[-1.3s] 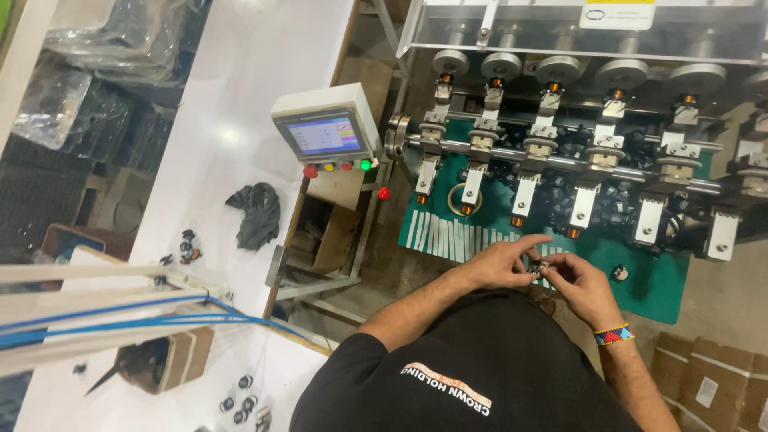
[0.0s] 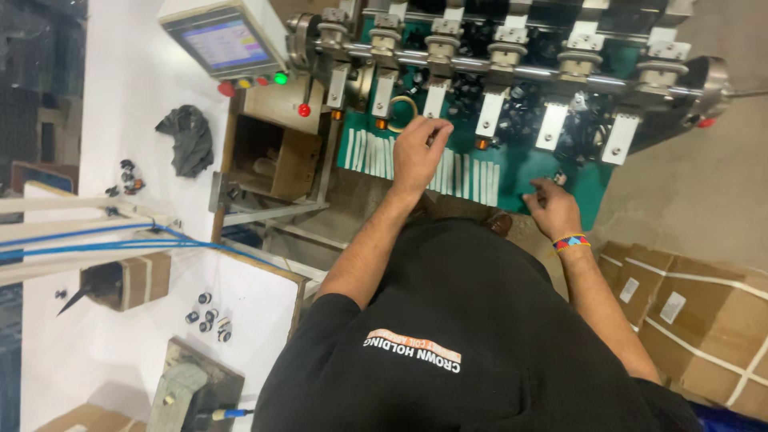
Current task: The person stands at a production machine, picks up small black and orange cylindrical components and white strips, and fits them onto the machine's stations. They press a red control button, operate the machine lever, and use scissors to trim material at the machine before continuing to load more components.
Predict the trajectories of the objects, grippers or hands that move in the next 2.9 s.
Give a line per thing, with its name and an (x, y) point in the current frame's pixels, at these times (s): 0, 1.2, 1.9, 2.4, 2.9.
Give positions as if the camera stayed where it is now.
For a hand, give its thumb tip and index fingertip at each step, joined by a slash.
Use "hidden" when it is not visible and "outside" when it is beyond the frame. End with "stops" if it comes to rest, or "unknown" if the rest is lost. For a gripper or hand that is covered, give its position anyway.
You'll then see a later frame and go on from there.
small black and orange coil component: (482, 144) (427, 173) (438, 192) (491, 168) (453, 161)
left hand: (455, 128)/(453, 126) (436, 188)/(451, 165) (434, 186)/(453, 176) (478, 164)/(489, 153) (450, 171)/(450, 153)
right hand: (524, 192)/(532, 178) (458, 161)/(454, 186) (455, 187)/(452, 189) (469, 185)/(465, 191) (503, 185)/(518, 168)

